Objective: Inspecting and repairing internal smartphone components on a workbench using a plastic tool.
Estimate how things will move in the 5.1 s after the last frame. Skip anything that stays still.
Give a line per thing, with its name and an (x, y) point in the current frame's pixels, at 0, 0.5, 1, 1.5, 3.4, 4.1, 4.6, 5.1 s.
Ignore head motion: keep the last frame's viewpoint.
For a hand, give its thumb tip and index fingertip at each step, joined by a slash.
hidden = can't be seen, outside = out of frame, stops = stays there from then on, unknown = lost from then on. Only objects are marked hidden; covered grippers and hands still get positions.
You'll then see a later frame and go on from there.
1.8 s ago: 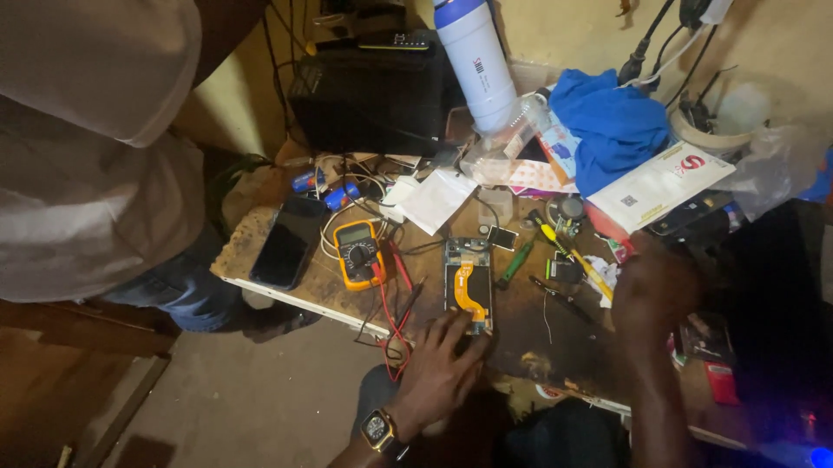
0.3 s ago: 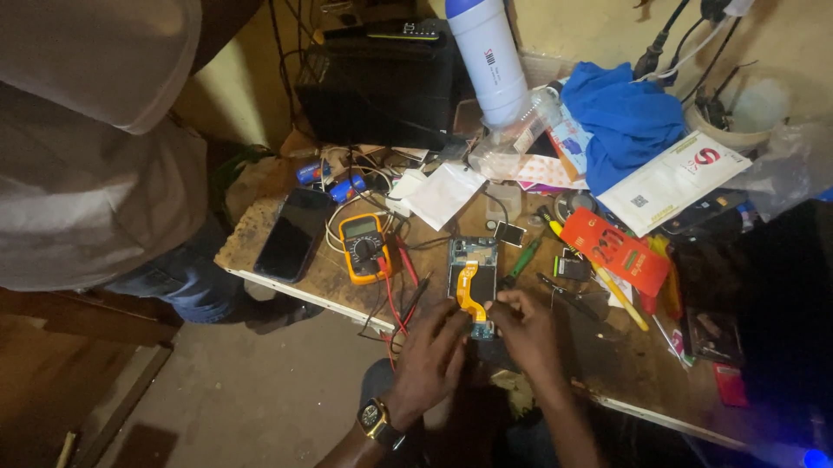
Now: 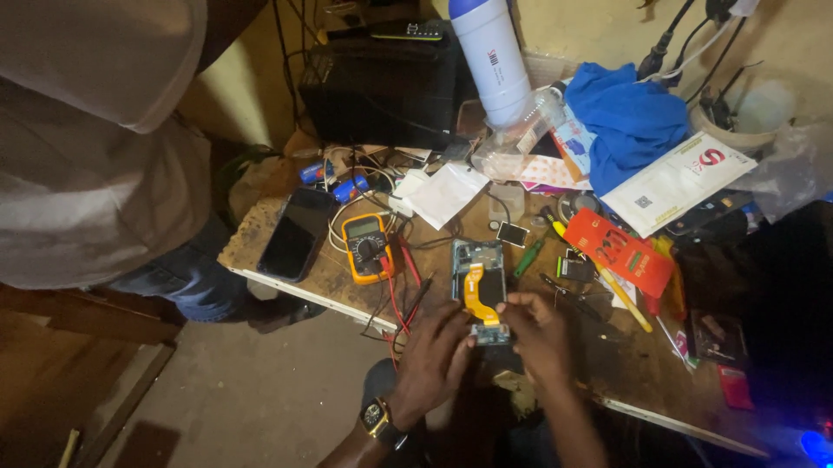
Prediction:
opened smartphone with orange flex cable: (482, 294) (487, 359) (468, 377) (471, 381) (543, 415) (540, 431) outside (479, 451)
yellow toothbrush: (620, 294) (620, 294) (620, 294) (621, 285) (675, 401) (645, 437) outside (547, 456)
left hand: (467, 339)/(468, 313) (433, 331)/(471, 328) (426, 328)/(502, 343) (433, 332)/(504, 334) unknown
right hand: (506, 308)/(509, 305) (513, 382)/(511, 370) (611, 314)/(608, 301) (632, 322)/(637, 301) (567, 405)/(547, 386) (565, 421)/(553, 405) (517, 464)/(500, 440) (552, 463)/(552, 424)

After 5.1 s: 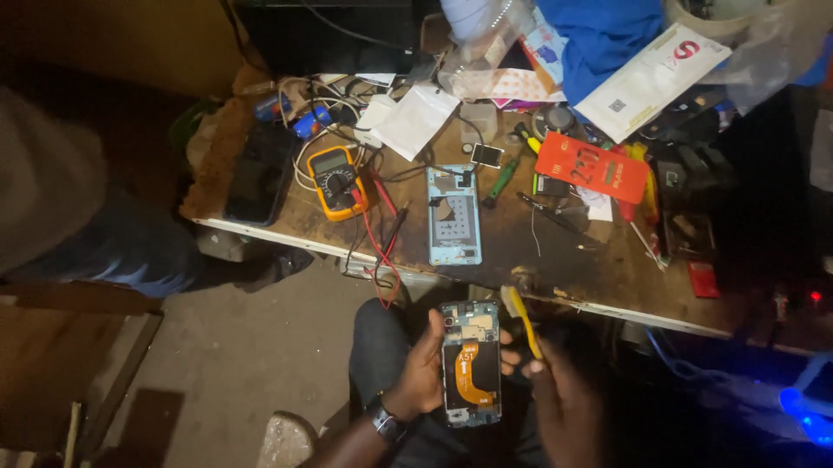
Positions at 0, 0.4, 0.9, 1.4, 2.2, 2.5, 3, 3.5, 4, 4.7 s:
opened smartphone with orange flex cable: (471, 364) (470, 362) (465, 360) (469, 373) (477, 380) (477, 380) (479, 377) (479, 377) (477, 380) (473, 365)
yellow toothbrush: (531, 338) (500, 338) (537, 342) (546, 348) (521, 321) (523, 320) (525, 320) (532, 320) (496, 315) (522, 330)
left hand: (432, 312)/(512, 339) (430, 308)/(494, 318) (422, 308)/(506, 340) (449, 323)/(506, 363) (478, 345)/(491, 336) (479, 345)/(498, 341) (482, 342)/(497, 338) (478, 345)/(499, 341) (464, 341)/(503, 344) (427, 313)/(503, 322)
right hand: (540, 366)/(539, 333) (517, 387)/(501, 354) (549, 383)/(543, 349) (537, 376)/(536, 355) (507, 348)/(503, 340) (508, 349)/(508, 346) (508, 347)/(508, 345) (531, 344)/(519, 327) (516, 359)/(505, 349) (524, 359)/(523, 354)

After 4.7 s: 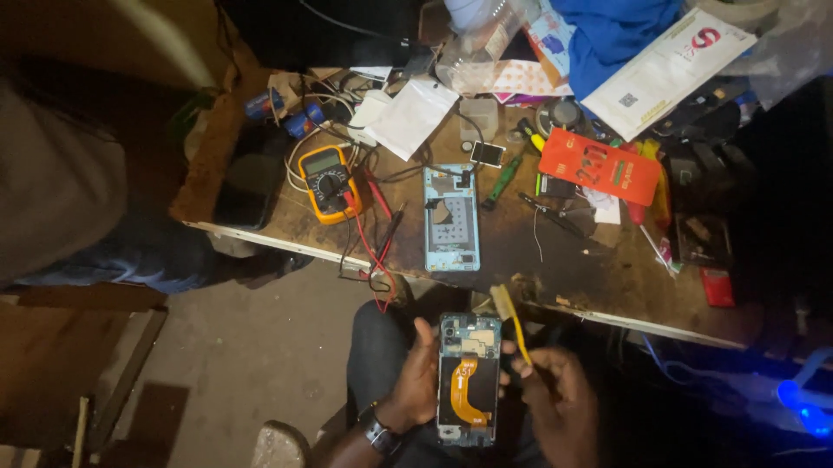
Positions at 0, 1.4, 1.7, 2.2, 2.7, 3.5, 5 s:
yellow toothbrush: (521, 341) (526, 356) (506, 369) (521, 372) (532, 367) (527, 369) (514, 367)
left hand: (420, 324)/(500, 333) (422, 325)/(507, 345) (425, 323)/(501, 315) (427, 323)/(504, 316) (437, 318)/(506, 335) (434, 325)/(507, 339) (421, 328)/(503, 320)
right hand: (522, 372)/(521, 366) (542, 394)/(541, 380) (524, 405)/(522, 389) (543, 407)/(542, 391) (532, 399)/(542, 381) (531, 401)/(537, 383) (522, 405)/(522, 381)

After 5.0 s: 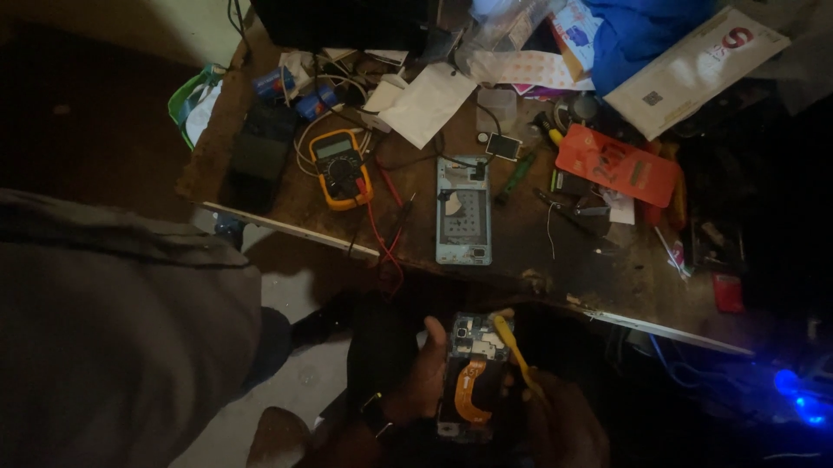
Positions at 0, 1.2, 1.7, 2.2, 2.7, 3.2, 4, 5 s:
opened smartphone with orange flex cable: (474, 377) (472, 379) (467, 373) (468, 372) (467, 369) (466, 370) (461, 362) (465, 348)
yellow toothbrush: (521, 361) (539, 348) (538, 379) (530, 378) (518, 380) (516, 381) (513, 377) (535, 334)
left hand: (428, 318)/(511, 314) (422, 313)/(511, 339) (425, 304)/(505, 348) (431, 305)/(499, 342) (427, 302)/(481, 326) (427, 303)/(488, 327) (421, 300)/(489, 322) (421, 304)/(496, 317)
right hand: (529, 400)/(528, 375) (554, 386)/(559, 362) (512, 400)/(514, 395) (507, 397)/(509, 399) (501, 403)/(501, 392) (499, 403)/(497, 394) (493, 408)/(492, 387) (543, 361)/(548, 332)

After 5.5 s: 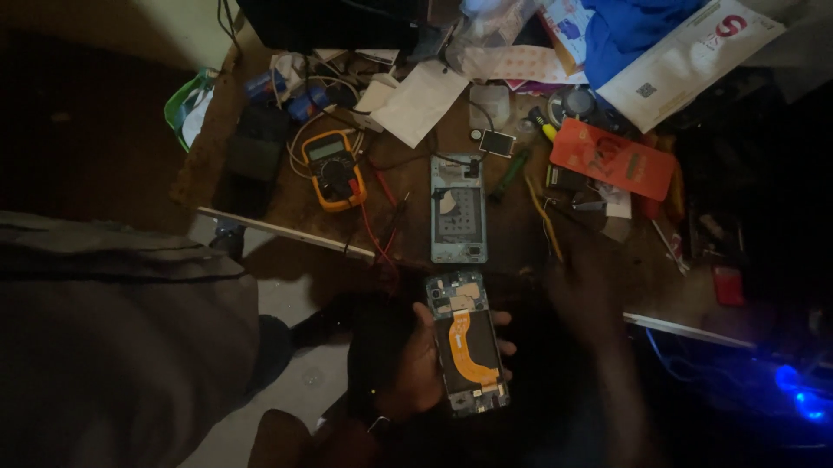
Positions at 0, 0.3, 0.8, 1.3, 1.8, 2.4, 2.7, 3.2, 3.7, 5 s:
opened smartphone with orange flex cable: (466, 343) (464, 343) (461, 335) (471, 315) (485, 274) (476, 270) stops
left hand: (418, 303)/(498, 310) (422, 302)/(492, 304) (426, 302)/(487, 299) (428, 283)/(501, 288) (448, 254)/(515, 250) (438, 255)/(500, 245) (438, 258)/(499, 243) (440, 255)/(501, 245) stops
right hand: (554, 249)/(541, 204) (543, 241)/(543, 213) (545, 307)/(540, 295) (546, 312)/(543, 300) (544, 306)/(541, 298) (546, 313)/(539, 307) stops

